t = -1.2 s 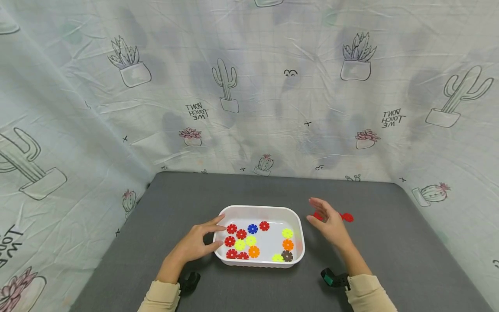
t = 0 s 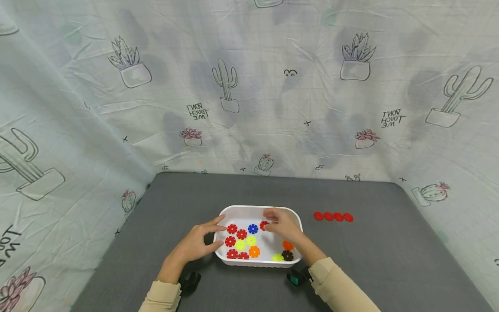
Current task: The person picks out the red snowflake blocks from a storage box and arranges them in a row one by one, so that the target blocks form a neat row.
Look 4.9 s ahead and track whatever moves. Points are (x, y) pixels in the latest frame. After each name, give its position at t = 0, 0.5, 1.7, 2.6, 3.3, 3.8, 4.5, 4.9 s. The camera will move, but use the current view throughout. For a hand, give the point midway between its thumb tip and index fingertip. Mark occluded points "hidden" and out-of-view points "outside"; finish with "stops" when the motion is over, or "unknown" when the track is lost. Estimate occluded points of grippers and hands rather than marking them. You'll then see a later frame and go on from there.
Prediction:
red snowflake block: (264, 225) (264, 225) (264, 229) (263, 229) (262, 228) (264, 220) (308, 209) (338, 209)
right hand: (261, 221) (261, 226) (260, 232) (258, 233) (258, 229) (262, 221) (309, 211) (338, 210)

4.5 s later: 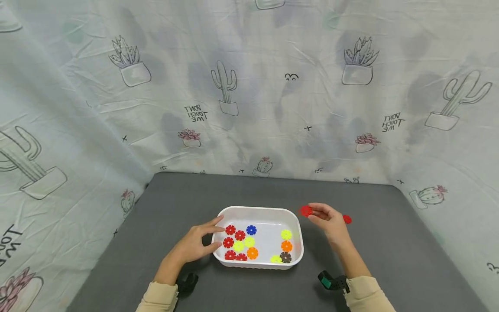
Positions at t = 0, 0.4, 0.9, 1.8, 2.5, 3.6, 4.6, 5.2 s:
red snowflake block: (306, 211) (336, 211) (357, 217) (356, 221) hidden (357, 222) stops
right hand: (308, 213) (337, 212) (358, 218) (361, 221) (336, 208) (249, 217) (236, 231) (236, 235)

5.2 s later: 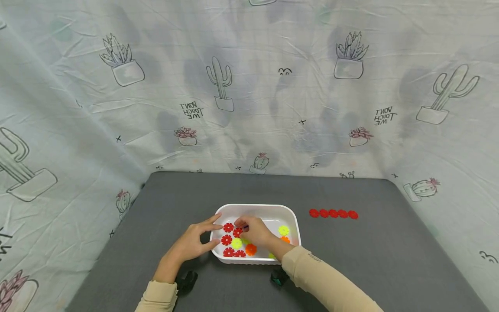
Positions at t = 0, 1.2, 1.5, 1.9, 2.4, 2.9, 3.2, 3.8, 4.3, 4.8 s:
red snowflake block: (238, 232) (240, 231) (240, 231) (241, 230) (241, 222) (246, 217) (258, 213) (298, 209) (319, 216) (317, 224)
right hand: (234, 232) (233, 236) (233, 235) (233, 235) (234, 224) (241, 216) (255, 214) (297, 210) (320, 217) (317, 223)

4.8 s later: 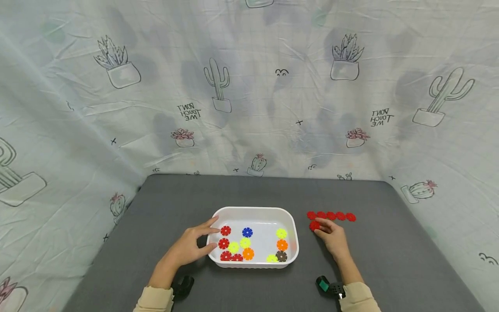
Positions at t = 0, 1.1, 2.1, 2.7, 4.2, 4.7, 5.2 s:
red snowflake block: (237, 257) (237, 257) (237, 257) (237, 257) (236, 259) (237, 257) (237, 245)
right hand: (315, 226) (311, 219) (249, 227) (231, 250) (229, 264) (230, 262) (231, 248)

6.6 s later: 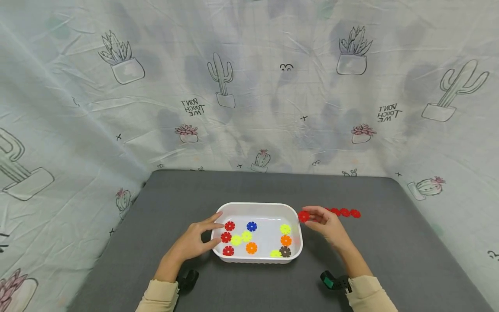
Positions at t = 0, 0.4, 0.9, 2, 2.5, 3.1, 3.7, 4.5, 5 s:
red snowflake block: (303, 216) (323, 216) (331, 219) stops
right hand: (303, 218) (323, 218) (331, 220) (334, 221) (333, 220) (309, 213) (254, 211) (225, 217) (225, 224)

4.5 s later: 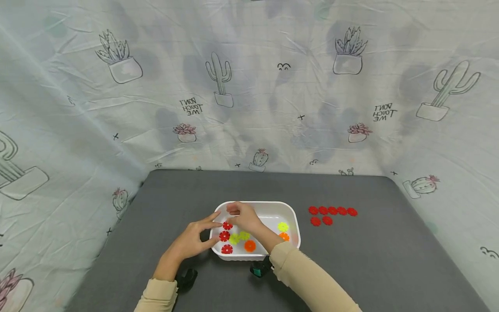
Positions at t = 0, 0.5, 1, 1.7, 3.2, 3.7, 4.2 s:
red snowflake block: (228, 225) (228, 225) (228, 224) (229, 223) (265, 210) (306, 207) (331, 213)
right hand: (223, 216) (223, 222) (223, 225) (223, 227) (261, 213) (303, 208) (330, 212)

